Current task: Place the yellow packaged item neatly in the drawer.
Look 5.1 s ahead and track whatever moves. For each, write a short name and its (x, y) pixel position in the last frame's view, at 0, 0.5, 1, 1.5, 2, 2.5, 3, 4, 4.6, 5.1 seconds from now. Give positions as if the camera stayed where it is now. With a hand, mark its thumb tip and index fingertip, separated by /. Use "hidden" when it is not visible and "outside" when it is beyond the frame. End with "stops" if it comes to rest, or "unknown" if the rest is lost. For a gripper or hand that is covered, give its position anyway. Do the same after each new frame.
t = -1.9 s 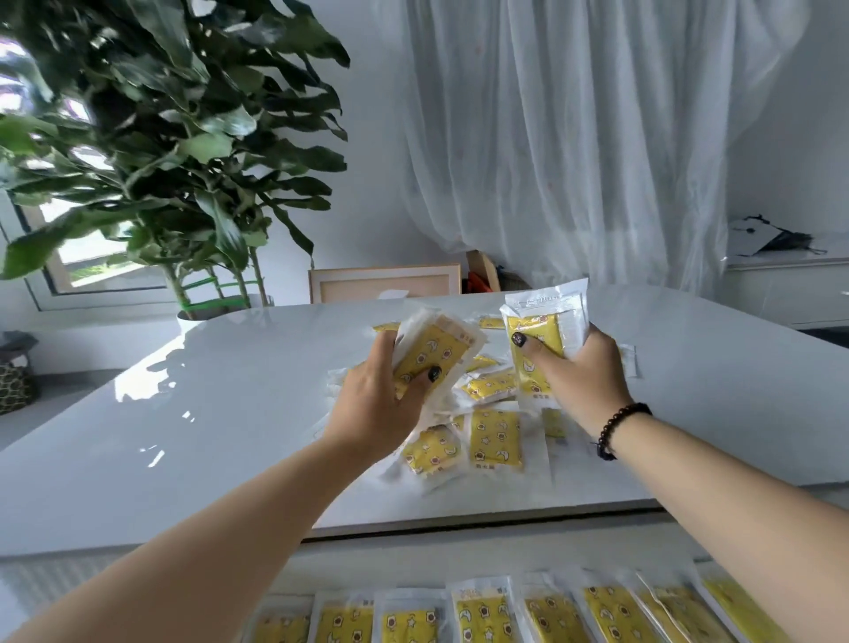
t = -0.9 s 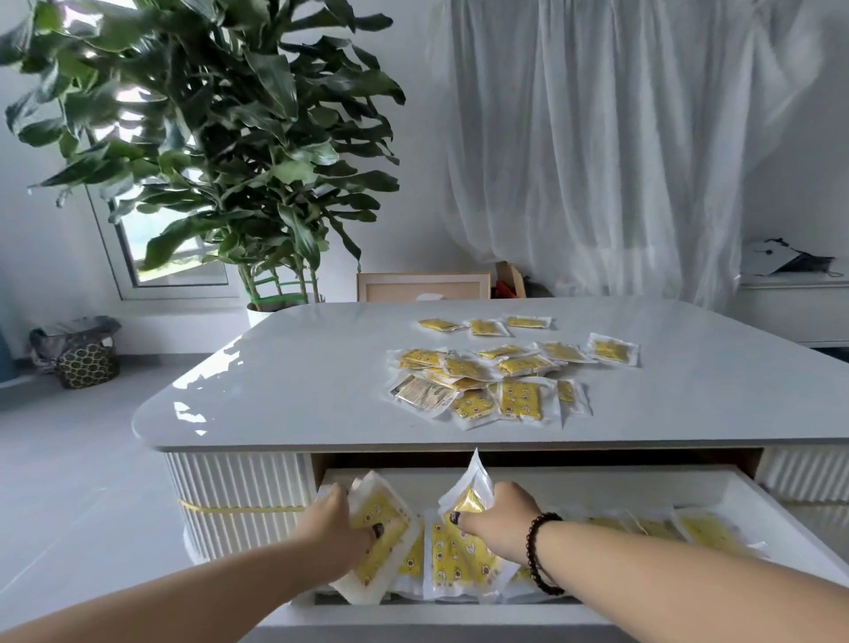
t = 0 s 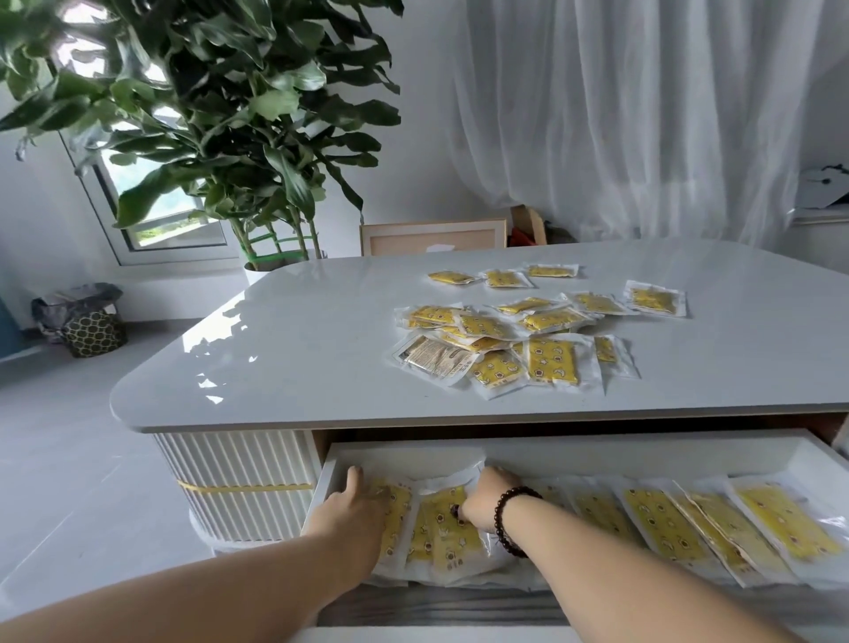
yellow packet with beige back: (435, 358) (435, 358) (435, 358) (435, 358) (442, 327) (449, 294) (470, 317) hidden hidden hidden
yellow patterned packet: (554, 362) (554, 362) (554, 362) (554, 362) (555, 313) (567, 290) (515, 309) (530, 317) (524, 316) (528, 325)
left hand: (363, 528)/(383, 495) (343, 515)/(355, 494) (435, 386)/(434, 400) (488, 361)/(453, 335) (479, 335)/(471, 326) (451, 298)/(447, 303) (477, 292)/(496, 300) (517, 321)/(501, 313) (515, 330)/(484, 264) (512, 326)/(504, 272)
right hand: (463, 505)/(474, 502) (482, 506)/(487, 495) (548, 411)/(558, 422) (546, 339)/(590, 350) (548, 333)/(558, 331) (566, 307)/(573, 314) (531, 308)/(525, 292) (559, 276)/(578, 304) (542, 301)/(555, 289) (535, 300)/(542, 294)

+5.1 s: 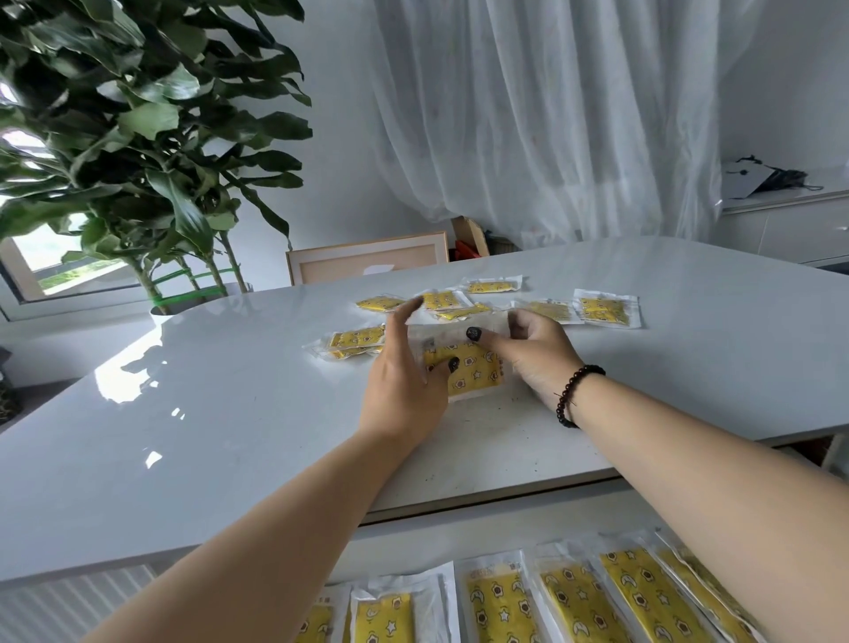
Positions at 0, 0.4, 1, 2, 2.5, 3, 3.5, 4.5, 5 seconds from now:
yellow patterned packet: (463, 363) (403, 336) (398, 334) (400, 337) (414, 371) hidden hidden hidden hidden
yellow packet with beige back: hidden (468, 354) (463, 359) (492, 310) (464, 355) (423, 344) (429, 348) (419, 347) (416, 344)
yellow patterned packet: hidden hidden hidden (516, 384) (516, 384) (499, 379) (509, 364) (477, 367) (473, 376)
left hand: (443, 366)/(425, 300) (399, 337)/(342, 326) (386, 334)/(373, 318) (391, 334)/(367, 319) (413, 344)/(426, 346) (382, 340)/(383, 338) (384, 340)/(386, 337) (420, 339)/(420, 339) (404, 331)/(406, 331)
right hand: (468, 331)/(477, 321) (485, 327)/(486, 325) (443, 380)/(464, 339) (507, 312)/(515, 315) (454, 339)/(452, 312) (479, 404)/(504, 358) (506, 373)/(518, 347) (476, 351)/(469, 303) (461, 372)/(486, 347)

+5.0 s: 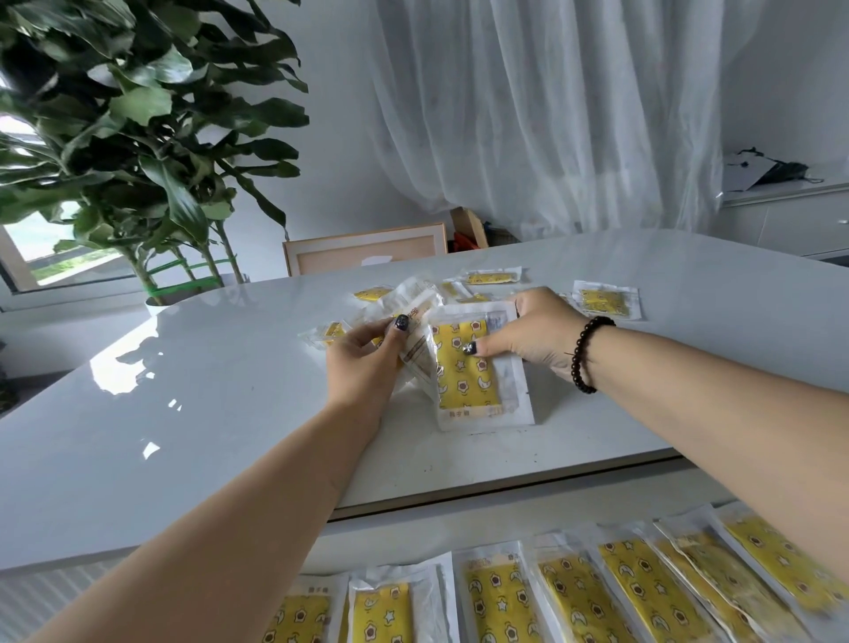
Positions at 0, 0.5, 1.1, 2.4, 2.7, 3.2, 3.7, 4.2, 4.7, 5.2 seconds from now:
yellow patterned packet: hidden hidden hidden (424, 349) (404, 371) (394, 371) (396, 380) (344, 363) outside outside
yellow patterned packet: (474, 366) (441, 341) (483, 366) (517, 370) (505, 367) (504, 366) (502, 377) (542, 318) outside outside
left hand: (403, 321)/(404, 321) (411, 337)/(409, 331) (429, 337)/(434, 343) (429, 344)/(422, 338) (412, 371)/(429, 284) (404, 379)/(392, 345) (412, 375)/(404, 352) (347, 361)/(336, 330) outside/(228, 617) outside/(250, 594)
right hand: (461, 362)/(486, 338) (497, 357)/(462, 371) (471, 351)/(460, 324) (504, 378)/(495, 338) (494, 378)/(507, 343) (483, 387)/(504, 344) (476, 376)/(494, 365) (506, 316)/(533, 307) (460, 631)/(484, 638) (453, 622)/(474, 587)

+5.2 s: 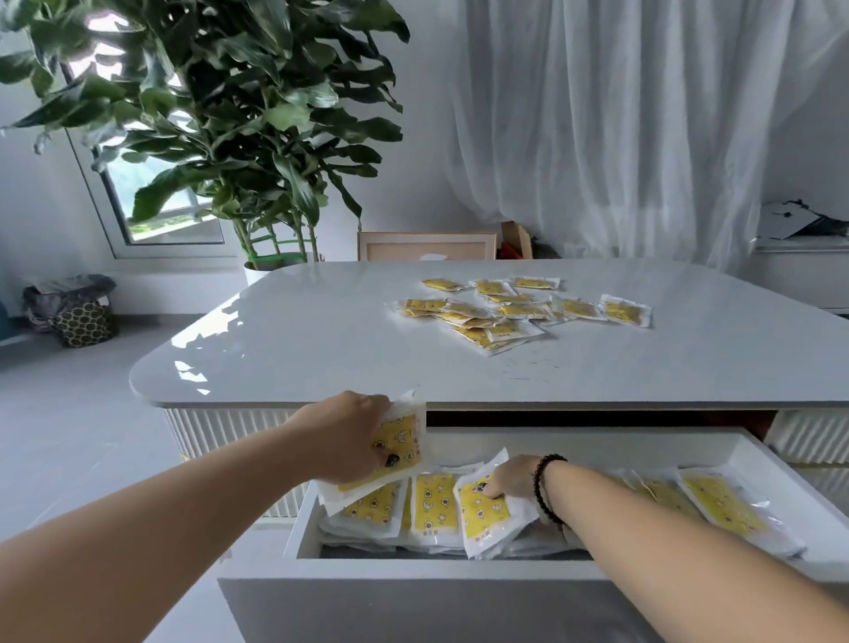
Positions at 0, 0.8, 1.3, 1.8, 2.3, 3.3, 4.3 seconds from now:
yellow patterned packet: (378, 453) (382, 462) (405, 471) (488, 491) (530, 475) (614, 489) (618, 500)
left hand: (388, 447)/(385, 428) (389, 458)/(385, 444) (420, 470)/(414, 442) (503, 498)/(489, 462) (503, 477)/(495, 450) (563, 530)/(561, 471) (516, 382)/(518, 370)
right hand: (485, 486)/(498, 479) (493, 474)/(509, 478) (514, 454)/(512, 446) (509, 459)/(505, 444) (555, 465)/(554, 459) (619, 469)/(628, 467) (576, 434)/(594, 442)

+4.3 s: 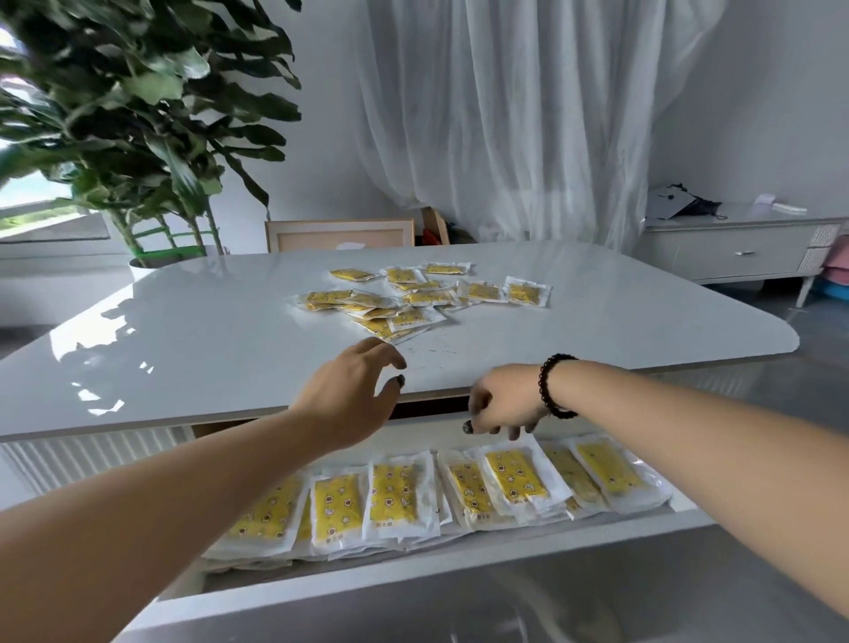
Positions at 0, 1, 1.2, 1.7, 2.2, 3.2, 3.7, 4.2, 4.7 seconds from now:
yellow packet with beige back: (413, 318) (413, 318) (412, 314) (418, 304) (443, 282) (456, 293) (446, 286) (439, 284) (426, 296)
yellow patterned packet: hidden hidden hidden hidden (396, 319) (374, 306) (404, 298) (406, 307) (384, 300)
left hand: (401, 374)/(406, 361) (416, 321)/(398, 294) (398, 313)/(396, 317) (402, 291)/(397, 291) (400, 321)/(389, 303) (381, 284)/(369, 306) (396, 303)/(390, 288) (399, 312)/(386, 285) (380, 300)/(377, 284)
right hand: (466, 419)/(485, 425) (425, 324)/(429, 311) (430, 323)/(428, 314) (434, 303)/(438, 299) (475, 288)/(463, 288) (473, 300)/(488, 269) (460, 293)/(469, 295) (442, 301)/(453, 278) (436, 299)/(441, 289)

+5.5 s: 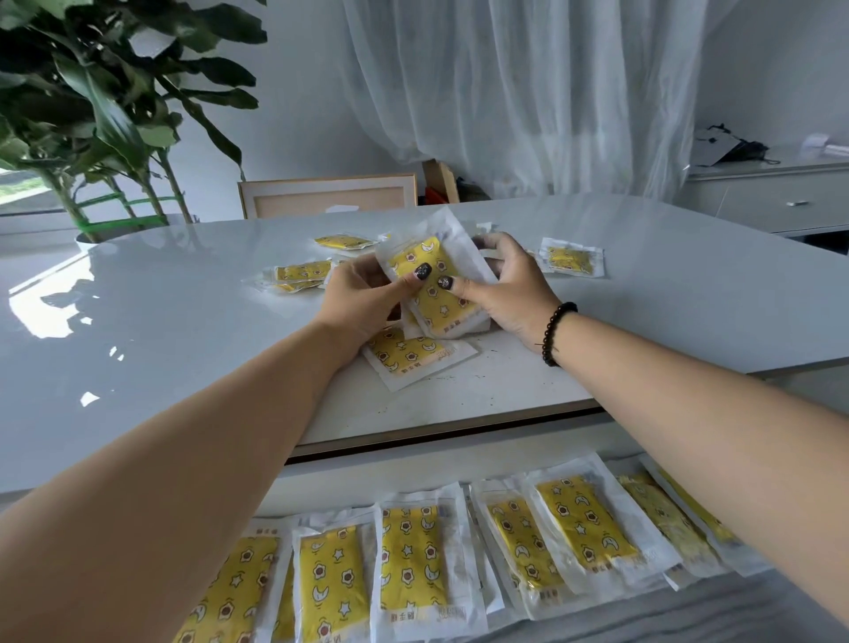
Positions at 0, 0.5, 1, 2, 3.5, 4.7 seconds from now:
yellow packet with beige back: (438, 281) (430, 282) (328, 253) (368, 257) (383, 261) (386, 268)
yellow patterned packet: (413, 353) (413, 353) (398, 348) (533, 261) (517, 269) (509, 315)
yellow patterned packet: (572, 259) (572, 259) (572, 259) (572, 259) (572, 259) (513, 336)
left hand: (422, 276)/(419, 264) (421, 291)/(409, 267) (319, 259)/(265, 260) (343, 263)/(307, 232) (358, 271)/(334, 226) (364, 268)/(325, 215)
right hand: (440, 280)/(461, 247) (457, 278)/(462, 264) (403, 359)/(400, 312) (532, 271)/(542, 281) (543, 261)/(545, 246) (480, 301)/(523, 287)

